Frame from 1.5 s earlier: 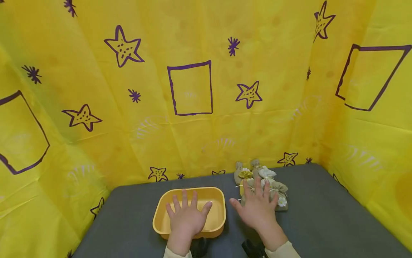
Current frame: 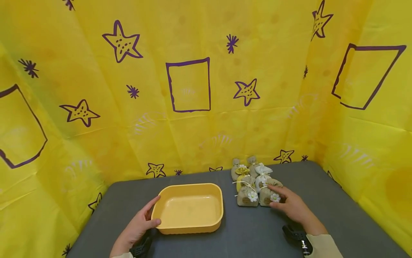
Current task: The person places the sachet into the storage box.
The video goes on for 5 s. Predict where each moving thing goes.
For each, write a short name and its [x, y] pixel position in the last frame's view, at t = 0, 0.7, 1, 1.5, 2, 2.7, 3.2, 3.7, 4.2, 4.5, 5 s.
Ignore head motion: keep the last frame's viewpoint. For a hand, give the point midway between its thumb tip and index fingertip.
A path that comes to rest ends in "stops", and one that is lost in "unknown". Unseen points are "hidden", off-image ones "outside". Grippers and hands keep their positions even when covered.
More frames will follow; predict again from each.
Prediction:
beige sachet with white flower: [269, 196] [272, 196] [274, 195] [283, 184] [258, 165] [201, 193] [182, 203] [179, 204] stops
right hand: [267, 196] [271, 195] [273, 195] [284, 182] [259, 164] [200, 193] [180, 204] [180, 205] [175, 207] [175, 204] [199, 181]

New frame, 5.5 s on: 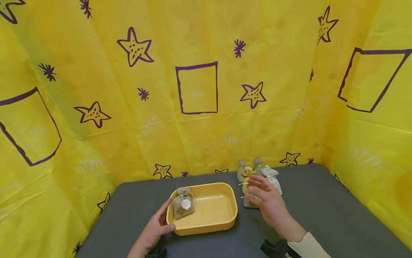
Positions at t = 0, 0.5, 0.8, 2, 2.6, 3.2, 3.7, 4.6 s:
beige sachet with white flower: [250, 199] [250, 199] [250, 199] [252, 197] [254, 198] [256, 199] [256, 199] [259, 188]
right hand: [247, 184] [266, 203] [263, 204] [252, 200] [254, 200] [257, 202] [257, 201] [262, 191]

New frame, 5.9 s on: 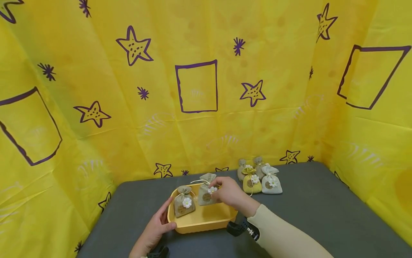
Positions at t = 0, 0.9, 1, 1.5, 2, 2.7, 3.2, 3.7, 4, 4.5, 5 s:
right hand: [208, 195] [201, 196] [202, 197] [202, 198] [221, 194] [268, 206] [286, 196] [284, 190] [280, 188] [274, 185] [268, 184]

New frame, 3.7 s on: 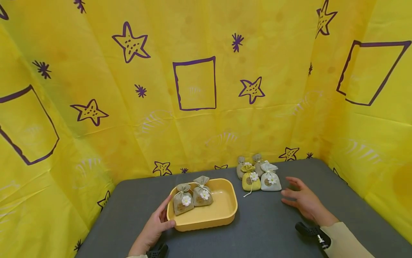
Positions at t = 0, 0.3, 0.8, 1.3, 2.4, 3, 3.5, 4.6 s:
white sachet with white flower: [270, 179] [270, 179] [270, 179] [269, 179] [272, 180] [276, 179] [281, 172] [229, 183]
right hand: [283, 187] [279, 185] [273, 183] [267, 182] [272, 181] [277, 180] [282, 174] [231, 185]

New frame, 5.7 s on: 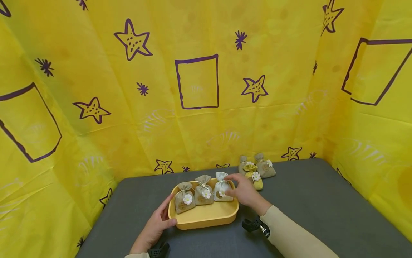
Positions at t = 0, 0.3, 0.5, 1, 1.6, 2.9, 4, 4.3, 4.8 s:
right hand: [223, 187] [225, 186] [228, 185] [254, 188] [272, 204] [262, 181] [252, 183] stops

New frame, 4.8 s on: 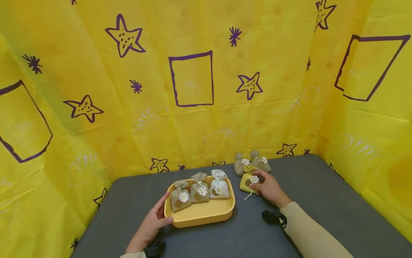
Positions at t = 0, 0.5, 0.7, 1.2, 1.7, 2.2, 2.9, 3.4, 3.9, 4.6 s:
yellow sachet with white flower: [250, 182] [251, 184] [251, 185] [255, 181] [236, 180] [205, 190] [182, 202] [181, 205] stops
right hand: [248, 182] [251, 184] [251, 185] [256, 181] [238, 183] [208, 192] [182, 205] [181, 209] [194, 194] [238, 183]

